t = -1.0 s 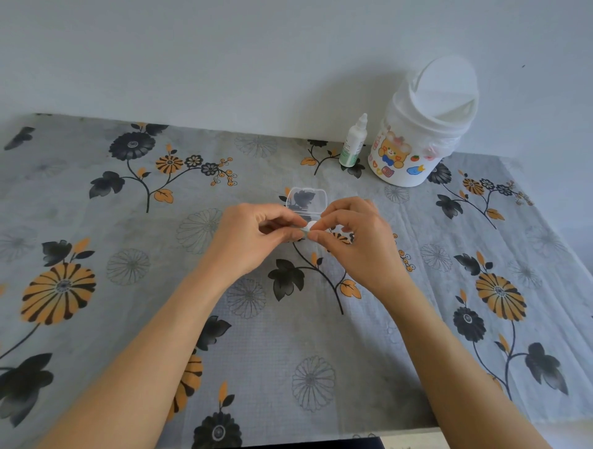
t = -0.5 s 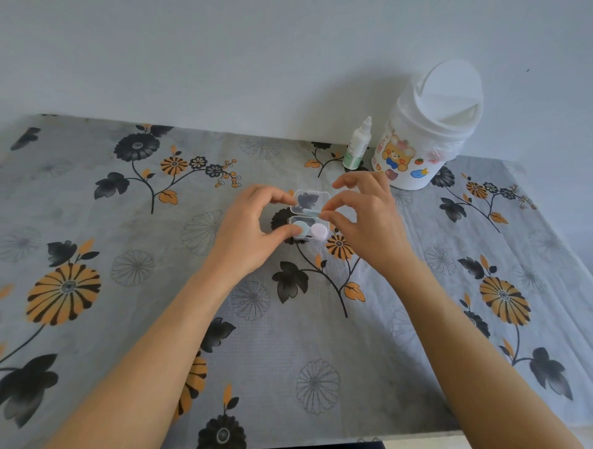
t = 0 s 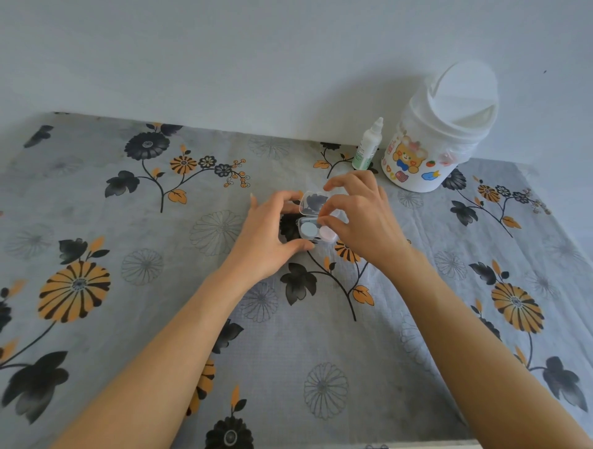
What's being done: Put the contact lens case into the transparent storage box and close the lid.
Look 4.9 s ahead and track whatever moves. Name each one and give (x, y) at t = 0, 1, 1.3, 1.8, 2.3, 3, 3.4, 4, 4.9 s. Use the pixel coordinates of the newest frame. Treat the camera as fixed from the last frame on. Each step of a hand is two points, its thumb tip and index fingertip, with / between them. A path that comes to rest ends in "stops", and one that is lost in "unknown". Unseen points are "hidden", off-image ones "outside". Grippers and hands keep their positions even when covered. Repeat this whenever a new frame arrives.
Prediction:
contact lens case: (319, 231) (319, 232) (319, 233) (316, 233) (316, 233) (320, 231) (322, 228) (318, 161) (317, 162)
transparent storage box with hinged lid: (317, 224) (319, 225) (318, 226) (316, 230) (315, 230) (319, 229) (321, 226) (318, 160) (317, 161)
left hand: (315, 243)/(299, 195) (313, 238)/(299, 195) (316, 229)/(303, 198) (312, 220)/(309, 208) (312, 224)/(309, 211) (310, 227)/(305, 211) (309, 222)/(303, 205) (302, 223)/(295, 203) (303, 220)/(298, 203)
right hand: (321, 222)/(325, 218) (333, 196)/(326, 193) (332, 206)/(328, 203) (329, 235)/(325, 229) (329, 237)/(328, 232) (318, 244)/(322, 219) (314, 236)/(319, 212) (316, 167)/(320, 148) (315, 165)/(323, 146)

